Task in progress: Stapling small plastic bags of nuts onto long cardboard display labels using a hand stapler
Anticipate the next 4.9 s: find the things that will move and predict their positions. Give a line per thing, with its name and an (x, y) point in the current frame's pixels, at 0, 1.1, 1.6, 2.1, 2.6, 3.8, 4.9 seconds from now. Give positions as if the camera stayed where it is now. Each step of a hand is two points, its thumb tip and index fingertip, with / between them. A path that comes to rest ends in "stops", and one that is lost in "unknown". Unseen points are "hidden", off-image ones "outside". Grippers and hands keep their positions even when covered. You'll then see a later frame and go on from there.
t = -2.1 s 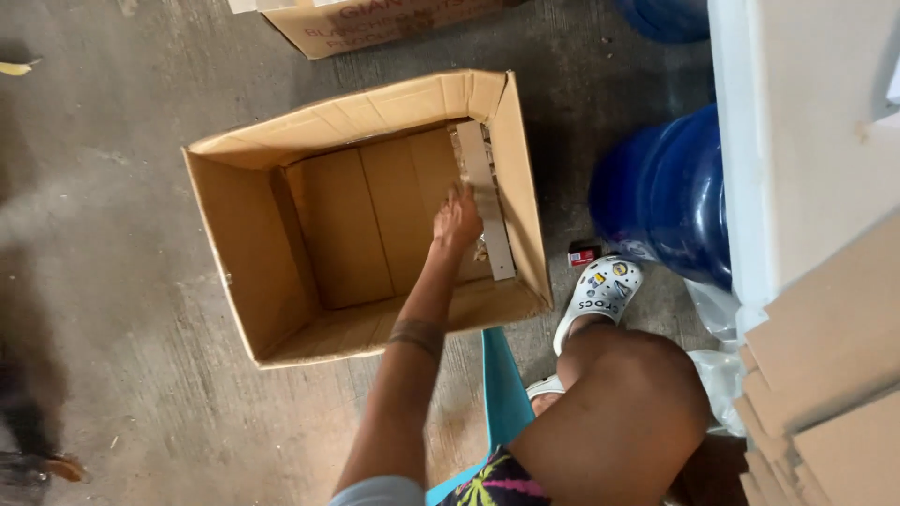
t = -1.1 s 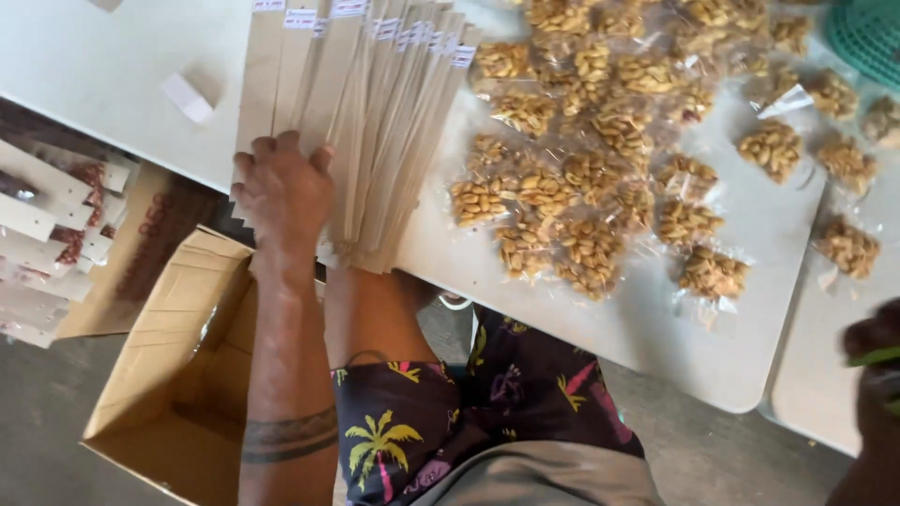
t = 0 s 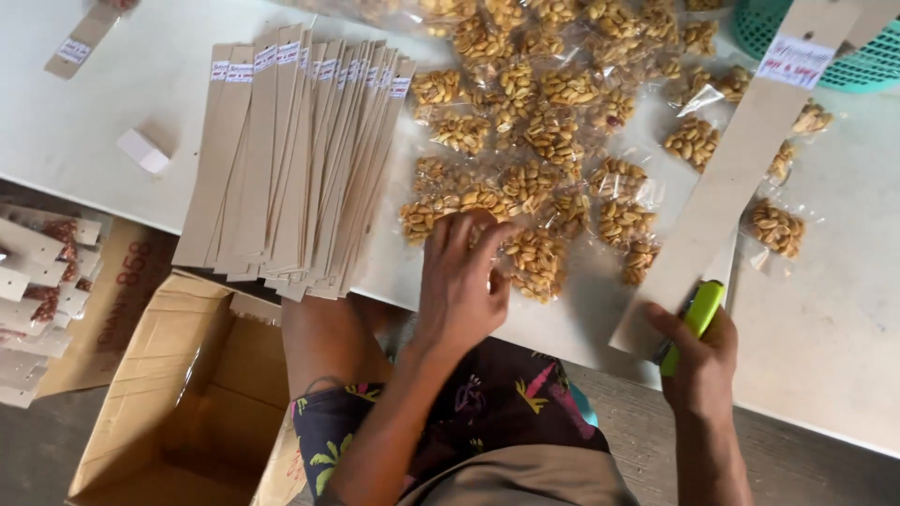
green hand stapler: (689, 326) (673, 288) (641, 248) (628, 257) (629, 250) (642, 237) (644, 231)
long cardboard display label: (731, 176) (667, 150) (631, 113) (620, 126) (599, 134) (669, 150) (624, 129)
small plastic bag of nuts: (536, 263) (548, 278) (569, 288) (568, 300) (568, 305) (556, 274) (573, 301)
small plastic bag of nuts: hidden hidden hidden hidden hidden (481, 266) (565, 277)
left hand: (496, 272)/(518, 229) (536, 246)/(528, 241) (570, 261)/(557, 251) (568, 272)/(554, 255) (562, 271)/(549, 260) (564, 283)/(572, 283) (563, 255)/(564, 242)
right hand: (635, 303)/(666, 308) (634, 270)/(652, 272) (589, 230)/(616, 229) (567, 268)/(596, 259) (569, 268)/(597, 263) (616, 206)/(603, 203) (608, 220)/(620, 213)

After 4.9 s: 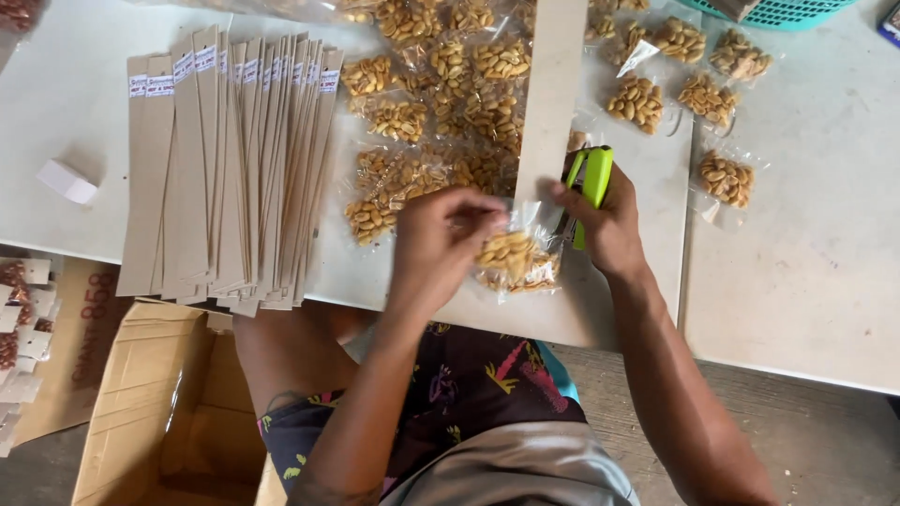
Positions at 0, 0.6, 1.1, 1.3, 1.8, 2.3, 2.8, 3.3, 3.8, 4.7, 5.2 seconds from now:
green hand stapler: (586, 194) (589, 200) (620, 190) (587, 190) (557, 159) (568, 149) (568, 149) (576, 147) (582, 125) stops
long cardboard display label: (553, 91) (540, 115) (553, 112) (576, 107) (507, 93) (515, 76) (503, 79) (507, 88) (549, 84) (528, 80) (524, 75)
small plastic bag of nuts: (527, 273) (533, 289) (529, 283) (535, 281) (532, 270) (525, 263) (524, 264) (531, 261) (543, 253) (540, 255) (532, 256)
small plastic bag of nuts: (508, 250) (531, 261) (529, 260) (536, 261) (528, 239) (521, 229) (521, 240) (528, 240) (543, 234) (538, 232) (530, 233)
small plastic bag of nuts: hidden hidden hidden hidden (405, 181) (405, 175) (516, 206) (522, 209) (540, 209) (535, 202) (528, 202)
left hand: (502, 228)/(501, 215) (515, 228)/(509, 217) (517, 230)/(508, 224) (521, 238)/(516, 235) (429, 185)/(392, 171) (380, 162)/(381, 157) (495, 183)/(485, 174) (502, 185)/(496, 177) (521, 191)/(519, 184) (394, 183)/(384, 126) (393, 172)/(395, 141)
right hand: (550, 187)/(562, 179) (538, 222)/(565, 185) (661, 154)/(616, 157) (626, 151)/(587, 159) (497, 178)/(521, 152) (520, 162)/(543, 130) (519, 169)/(538, 137) (525, 159)/(549, 132) (590, 75)/(567, 120) (533, 147)/(553, 116) (536, 139)/(554, 113)

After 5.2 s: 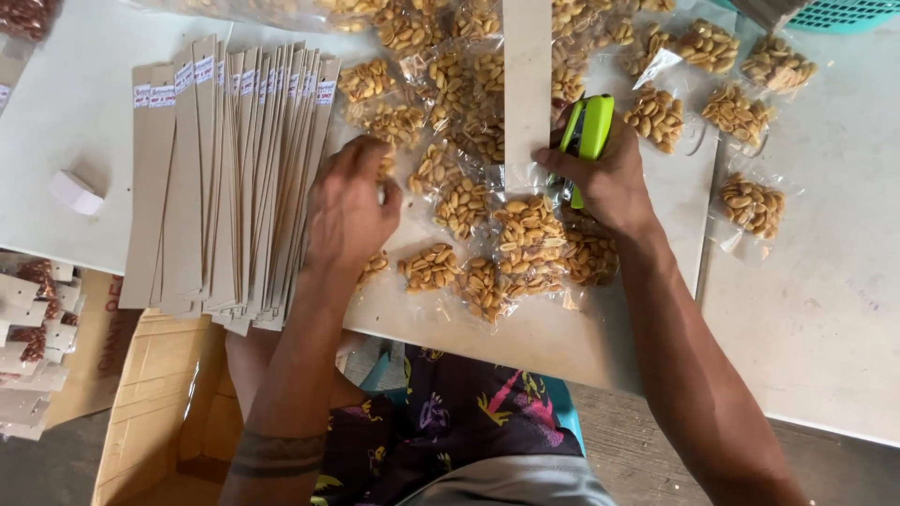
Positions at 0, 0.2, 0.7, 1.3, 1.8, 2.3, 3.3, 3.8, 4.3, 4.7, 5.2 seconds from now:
green hand stapler: (586, 143) (590, 141) (590, 142) (595, 142) (588, 115) (597, 125) (587, 137) (586, 137) (595, 105) (575, 114) (591, 128)
long cardboard display label: (527, 87) (530, 85) (529, 91) (530, 93) (565, 84) (563, 90) (542, 87) (540, 95) (557, 92) (529, 97) (546, 96)
small plastic bag of nuts: (532, 280) (533, 277) (532, 279) (533, 279) (548, 282) (541, 290) (532, 293) (534, 294) stops
small plastic bag of nuts: (530, 254) (533, 252) (533, 257) (533, 257) (538, 262) (542, 267) (533, 271) (535, 272) stops
small plastic bag of nuts: (529, 222) (532, 219) (533, 234) (532, 234) (538, 239) (544, 243) (533, 246) (534, 248) stops
small plastic bag of nuts: (387, 169) (412, 159) (532, 200) (530, 201) (544, 222) (543, 213) (535, 221) (535, 225) stops
small plastic bag of nuts: hidden hidden hidden hidden (438, 170) (427, 182) (537, 185) (535, 191) stops
small plastic bag of nuts: (370, 267) (370, 267) (370, 267) (370, 267) (370, 267) (370, 267) (370, 267) (370, 267) (370, 267) (370, 267) (410, 210)
left hand: (389, 185)/(391, 155) (385, 151)/(398, 146) (517, 167)/(511, 158) (517, 167)/(511, 153) (529, 191)/(525, 185) (464, 222)/(426, 170) (515, 152)/(504, 124) (522, 161)/(513, 143) (523, 169)/(526, 153) (474, 178)/(451, 141) (422, 217)/(419, 191)
right hand: (539, 156)/(560, 128) (539, 156)/(562, 126) (536, 153)/(565, 143) (546, 144)/(571, 127) (598, 61)/(577, 123) (550, 141)/(563, 102) (544, 140)/(555, 129) (539, 152)/(562, 138) (623, 49)/(641, 73) (531, 120)/(523, 99) (540, 131)/(559, 113)

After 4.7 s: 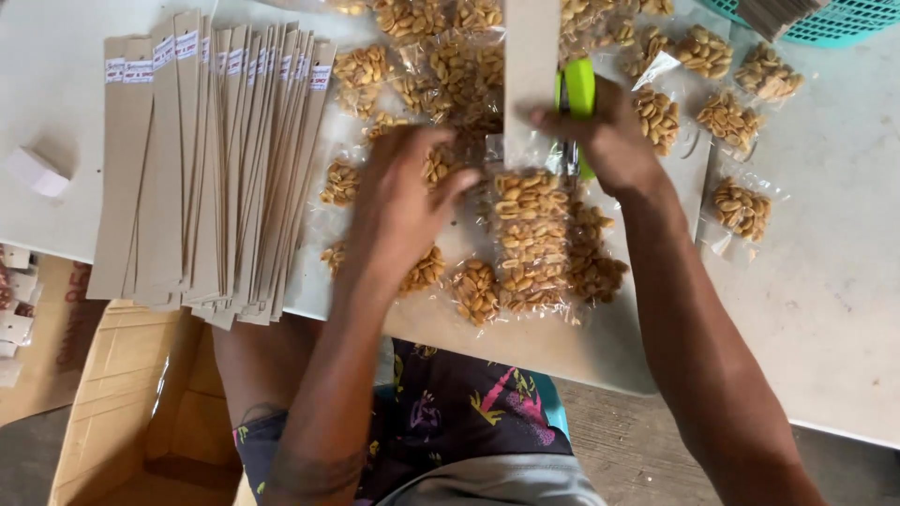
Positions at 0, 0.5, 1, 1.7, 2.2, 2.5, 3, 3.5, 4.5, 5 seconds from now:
green hand stapler: (575, 115) (590, 130) (585, 136) (595, 131) (600, 133) (625, 88) (593, 101) (591, 134) stops
long cardboard display label: (530, 96) (546, 96) (544, 94) (551, 101) (551, 102) (557, 99) (551, 94) (553, 118) (547, 107) (544, 112)
small plastic bag of nuts: (534, 297) (529, 300) (527, 303) (530, 308) (531, 311) (532, 313) (538, 312) (537, 332) stops
small plastic bag of nuts: (533, 274) (530, 277) (528, 280) (532, 288) (532, 290) (533, 291) (540, 289) (539, 309) stops
small plastic bag of nuts: (533, 249) (531, 253) (528, 256) (533, 265) (535, 267) (535, 267) (542, 265) (540, 285) stops
small plastic bag of nuts: (532, 225) (533, 231) (530, 232) (537, 242) (539, 246) (536, 246) (542, 242) (542, 262) stops
small plastic bag of nuts: (530, 194) (535, 197) (533, 199) (543, 218) (543, 222) (542, 226) (545, 219) (546, 240) stops
small plastic bag of nuts: (336, 257) (406, 203) (497, 132) (542, 180) (540, 186) (536, 193) (543, 187) (544, 206) (533, 227) (534, 227)
small plastic bag of nuts: hidden hidden hidden (385, 122) (385, 122) (385, 122) (385, 122) (395, 145) (543, 190) (540, 178)
left hand: (471, 175)/(449, 137) (416, 213)/(414, 186) (474, 141)/(493, 117) (528, 146)/(524, 124) (529, 145)/(523, 123) (534, 149)/(526, 127) (498, 135)/(480, 108) (419, 176)/(386, 127) (525, 138)/(528, 130) (523, 135)/(516, 119)
right hand: (532, 118)/(523, 97) (539, 131)/(558, 113) (595, 86)/(588, 95) (553, 130)/(564, 120) (556, 133)/(569, 117) (662, 40)/(607, 90) (540, 100)/(531, 70) (543, 147)/(553, 123) (577, 84)/(569, 90) (552, 133)/(560, 118)

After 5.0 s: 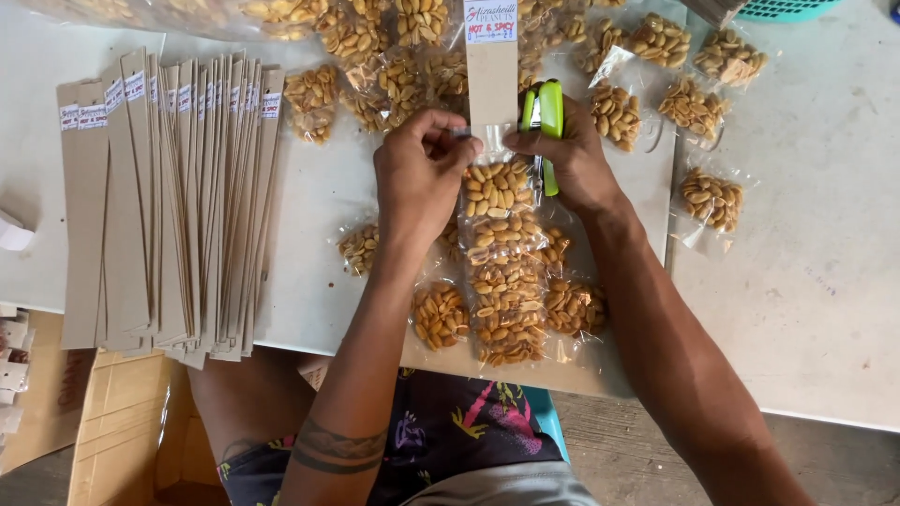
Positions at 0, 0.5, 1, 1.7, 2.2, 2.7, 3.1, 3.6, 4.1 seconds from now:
green hand stapler: (543, 132) (575, 111) (534, 90) (549, 111) (553, 115) (554, 116) (552, 120) (551, 89) (547, 95)
long cardboard display label: (495, 119) (497, 121) (501, 116) (493, 133) (503, 130) (501, 137) (499, 139) (501, 142) (503, 146)
small plastic bag of nuts: (510, 346) (509, 348) (522, 348) (525, 352) (523, 359) (523, 360) (523, 361) (520, 369) (518, 375)
small plastic bag of nuts: (509, 323) (507, 325) (517, 325) (522, 330) (520, 337) (521, 338) (520, 338) (516, 345) (515, 350)
small plastic bag of nuts: (508, 299) (505, 302) (512, 301) (518, 306) (517, 313) (518, 314) (518, 315) (514, 321) (512, 326)
small plastic bag of nuts: (506, 277) (505, 280) (507, 280) (514, 283) (515, 290) (516, 292) (515, 292) (510, 298) (508, 303)
small plastic bag of nuts: (505, 256) (504, 258) (503, 258) (511, 260) (512, 266) (513, 268) (512, 269) (507, 274) (506, 279)
small plastic bag of nuts: (503, 233) (504, 237) (500, 236) (507, 237) (511, 244) (512, 246) (510, 247) (506, 252) (506, 258)
small plastic bag of nuts: (498, 187) (503, 193) (501, 202) (500, 198) (510, 214) (509, 218) (507, 220) (505, 230) (506, 235)
small plastic bag of nuts: (361, 249) (361, 249) (361, 249) (405, 238) (507, 174) (507, 183) (503, 185) (505, 195) (506, 201)
left hand: (476, 145)/(466, 130) (483, 156)/(474, 140) (489, 159)/(485, 152) (374, 224)/(370, 217) (496, 143)/(479, 126) (494, 152)/(478, 129) (489, 150)/(474, 129) (492, 157)/(479, 140) (498, 164)/(484, 151)
right hand: (506, 139)/(513, 123) (576, 75)/(556, 86) (543, 31)/(510, 80) (507, 128)/(525, 99) (503, 119)/(528, 101) (504, 136)/(530, 102) (503, 139)/(526, 104) (563, 27)/(544, 31) (570, 36)/(540, 77)

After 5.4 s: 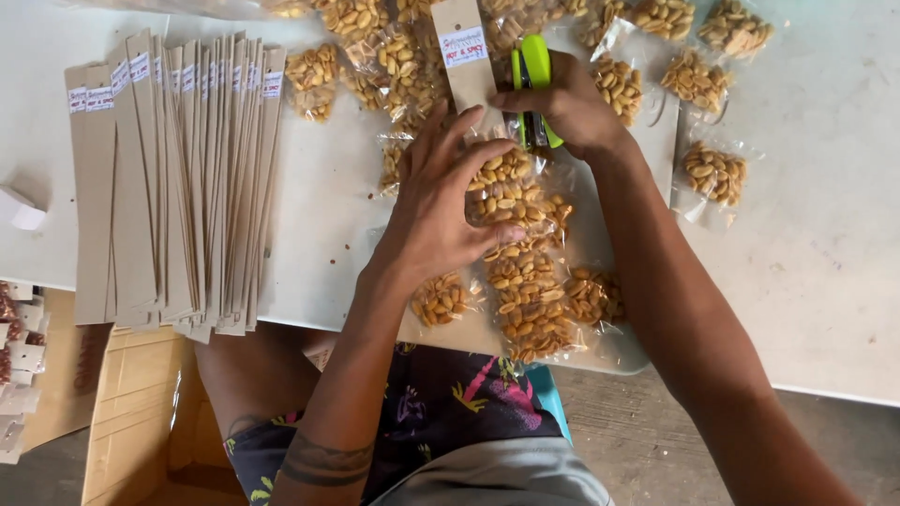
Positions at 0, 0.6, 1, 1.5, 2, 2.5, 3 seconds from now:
green hand stapler: (533, 87) (531, 91) (532, 89) (544, 94) (547, 91) (559, 91) (555, 88)
long cardboard display label: (485, 134) (487, 127) (488, 126) (491, 132) (494, 126) (499, 122) (499, 117)
small plastic bag of nuts: (498, 167) (498, 166) (505, 174) (501, 167) (503, 161) (506, 172) (509, 182)
small plastic bag of nuts: (427, 247) (427, 247) (427, 247) (427, 247) (409, 239) (502, 166) (504, 144)
left hand: (530, 229)/(509, 147) (519, 212)/(503, 146) (533, 230)/(520, 161) (458, 322)/(440, 279) (411, 290)/(412, 240) (483, 119)/(479, 97) (489, 101)/(468, 77)
right hand: (491, 104)/(494, 92) (492, 104)/(500, 91) (491, 103)/(506, 97) (504, 106)/(517, 98) (508, 100)/(512, 78) (527, 75)/(530, 73) (506, 89)/(531, 66)

